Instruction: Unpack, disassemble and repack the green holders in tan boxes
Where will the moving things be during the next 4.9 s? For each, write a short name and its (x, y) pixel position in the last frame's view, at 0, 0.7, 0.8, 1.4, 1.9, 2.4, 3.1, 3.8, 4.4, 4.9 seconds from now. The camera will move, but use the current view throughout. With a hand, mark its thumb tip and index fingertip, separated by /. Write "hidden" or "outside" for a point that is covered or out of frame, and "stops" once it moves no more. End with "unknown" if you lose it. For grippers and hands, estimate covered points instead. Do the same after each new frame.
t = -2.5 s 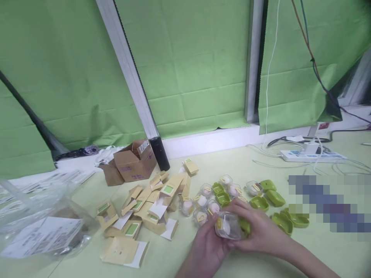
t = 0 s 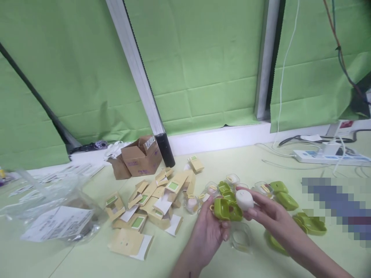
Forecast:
green holder lid: (227, 209) (226, 215) (226, 216) (227, 227) hidden hidden (227, 225) (224, 221) (225, 228) (224, 226)
white rounded insert: (245, 199) (236, 216) (236, 215) (237, 226) (237, 231) (238, 236) (235, 226) (230, 221) (233, 228) (231, 225)
left hand: (216, 199)/(226, 200) (221, 203)/(231, 202) (222, 204)/(231, 203) (227, 213)/(230, 213) (230, 221)/(233, 219) (232, 226)/(236, 222) (227, 222)/(235, 218) (239, 227)/(232, 214) (245, 237)/(236, 222) (240, 228)/(234, 220)
right hand: (246, 207)/(236, 192) (238, 227)/(231, 208) (238, 227)/(231, 207) (235, 232)/(224, 220) (235, 238)/(225, 227) (235, 240)/(224, 232) (235, 236)/(228, 216) (240, 232)/(231, 213) (244, 232)/(241, 232) (246, 234)/(245, 236)

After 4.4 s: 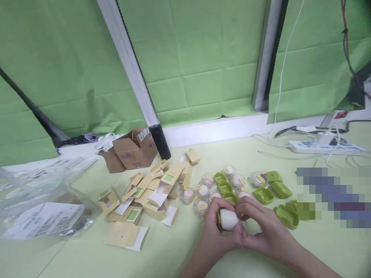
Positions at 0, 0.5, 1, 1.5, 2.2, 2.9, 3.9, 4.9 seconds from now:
green holder lid: (221, 219) (220, 218) (246, 197) (241, 225) (244, 228) (253, 191) (256, 183) hidden
white rounded insert: (228, 219) (226, 216) (245, 192) hidden hidden hidden hidden hidden
clear plastic holder cup: hidden hidden (237, 227) (238, 236) (243, 242) (247, 200) (252, 195) hidden
yellow ring pin: hidden hidden hidden (241, 219) (242, 222) (256, 185) (258, 177) hidden
tan box with green label: (166, 182) (166, 182) (166, 182) (166, 182) (172, 178) (185, 199) (235, 204) (231, 212)
left hand: (241, 228)/(232, 213) (236, 220)/(230, 211) (248, 251)/(242, 213) (250, 250)/(237, 214) (180, 179)/(172, 172) (189, 213)/(188, 194) (256, 230)/(233, 187) (224, 195)/(230, 197)
right hand: (240, 223)/(237, 223) (241, 224)/(241, 227) (244, 203)/(244, 188) (252, 240)/(233, 224) (254, 242)/(234, 224) (248, 196)/(240, 183) (251, 183)/(249, 174) (245, 201)/(238, 190)

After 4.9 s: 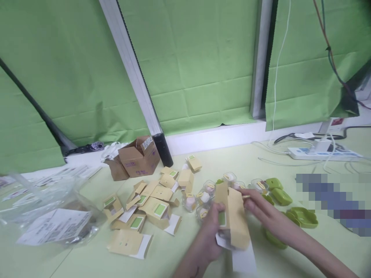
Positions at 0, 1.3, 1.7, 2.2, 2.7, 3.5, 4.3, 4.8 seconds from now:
tan box with green label: (231, 216) (233, 212) (234, 229) (235, 232) (237, 179) (244, 164) stops
green holder lid: (275, 238) (275, 238) (275, 238) (275, 238) (275, 238) (275, 238) (275, 238) (284, 241)
pale pink rounded insert: (203, 213) (203, 213) (203, 213) (203, 213) (205, 217) hidden (240, 203) (262, 186)
clear plastic holder cup: (203, 215) (203, 215) (203, 215) (203, 215) (205, 220) (224, 200) (234, 235) (234, 234)
yellow ring pin: (205, 218) (205, 218) (205, 218) (205, 218) (214, 218) (230, 219) hidden hidden
left hand: (225, 201)/(231, 203) (235, 211)/(227, 193) (240, 247)/(223, 217) (242, 250)/(226, 215) (214, 226)/(210, 206) (211, 214)/(229, 198) (245, 261)/(230, 215) (294, 258)/(296, 238)
right hand: (245, 206)/(238, 196) (236, 245)/(236, 191) (234, 214)/(227, 206) (228, 215)/(227, 217) (241, 178)/(239, 168) (230, 199)/(219, 205) (242, 198)/(235, 198) (264, 180)/(259, 181)

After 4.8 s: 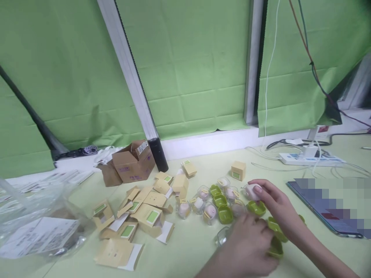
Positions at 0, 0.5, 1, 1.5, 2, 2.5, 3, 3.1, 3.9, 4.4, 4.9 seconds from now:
green holder lid: (274, 246) (209, 197) (201, 204) (206, 198) (221, 205) (225, 206) (226, 207) (226, 207) (232, 224) (230, 203) (231, 208)
pale pink rounded insert: (253, 192) (214, 217) (202, 225) (202, 220) (216, 230) (216, 234) (212, 231) (211, 229) (213, 237) (194, 225) (209, 207)
yellow ring pin: hidden hidden (224, 200) (224, 202) hidden hidden hidden hidden hidden (239, 203) (242, 212)
left hand: (284, 264)/(286, 244) (204, 201)/(214, 198) (194, 196)/(210, 209) (199, 197)/(208, 198) (220, 209)/(221, 204) (226, 219)/(222, 209) (221, 213)/(220, 211) (221, 212)/(219, 212) (224, 220)/(221, 221) (192, 203)/(198, 206) (205, 200)/(209, 197)
right hand: (254, 186)/(250, 186) (212, 231)/(206, 217) (225, 197)/(221, 198) (226, 200)/(221, 199) (224, 204)/(224, 206) (227, 207)/(225, 214) (227, 208)/(225, 213) (226, 209)/(224, 215) (226, 241)/(218, 215) (225, 212)/(223, 192) (229, 219)/(224, 196)

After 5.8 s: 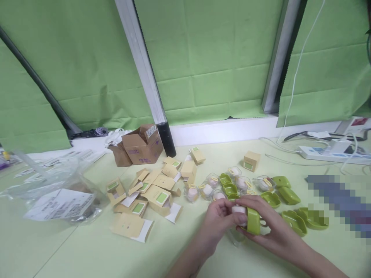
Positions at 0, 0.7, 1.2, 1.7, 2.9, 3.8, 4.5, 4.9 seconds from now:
green holder lid: (253, 221) (245, 224) hidden hidden (239, 218) (237, 205) (246, 215) (248, 216)
pale pink rounded insert: (239, 215) (233, 216) (235, 217) (237, 217) (237, 213) (239, 215) (240, 219) (245, 221)
left hand: (247, 217)/(240, 211) (245, 214)/(247, 206) (243, 222)/(245, 211) (247, 214)/(247, 209) (234, 202)/(235, 209) (235, 203)/(237, 197) (239, 210)/(244, 201) (244, 211)/(245, 199)
right hand: (244, 227)/(235, 205) (243, 240)/(236, 210) (253, 225)/(241, 220) (254, 222)/(248, 221) (246, 217)/(240, 210) (249, 219)/(243, 208) (247, 227)/(245, 211) (247, 228)/(241, 211)

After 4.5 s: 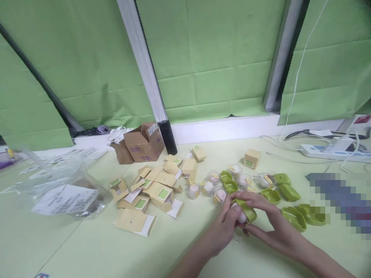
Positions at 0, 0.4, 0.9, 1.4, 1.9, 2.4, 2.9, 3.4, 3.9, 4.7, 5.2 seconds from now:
green holder lid: (246, 210) (248, 211) (247, 215) (245, 211) (250, 208) (259, 199) (241, 222) (245, 222) (242, 222) (242, 227) (243, 227)
pale pink rounded insert: (240, 215) (245, 217) (240, 219) (238, 216) (242, 211) (248, 198) hidden hidden hidden hidden hidden
clear plastic holder cup: (238, 233) hidden hidden hidden hidden (238, 224) (237, 232) (239, 231) (241, 235) (241, 239) (241, 240)
yellow ring pin: hidden hidden hidden hidden hidden (267, 197) (241, 213) (246, 218) (241, 216) (241, 221) (242, 221)
tan box with green label: (160, 194) (160, 194) (160, 194) (160, 194) (160, 194) (160, 194) (160, 194) (160, 194) (158, 193) (184, 209) (211, 238)
left hand: (239, 206)/(244, 197) (244, 206)/(245, 196) (243, 209)/(243, 205) (241, 208)/(242, 202) (251, 223)/(235, 203) (251, 246)/(236, 207) (241, 244)/(237, 210) (247, 251)/(236, 207) (186, 213)/(186, 189) (184, 216)/(181, 197) (216, 245)/(200, 218)
right hand: (247, 222)/(245, 206) (246, 223)/(241, 206) (244, 224)/(238, 202) (246, 221)/(238, 203) (251, 217)/(246, 201) (251, 206)/(247, 186) (243, 240)/(230, 213) (243, 233)/(231, 213) (240, 239)/(231, 217) (244, 243)/(231, 221) (242, 244)/(232, 219)

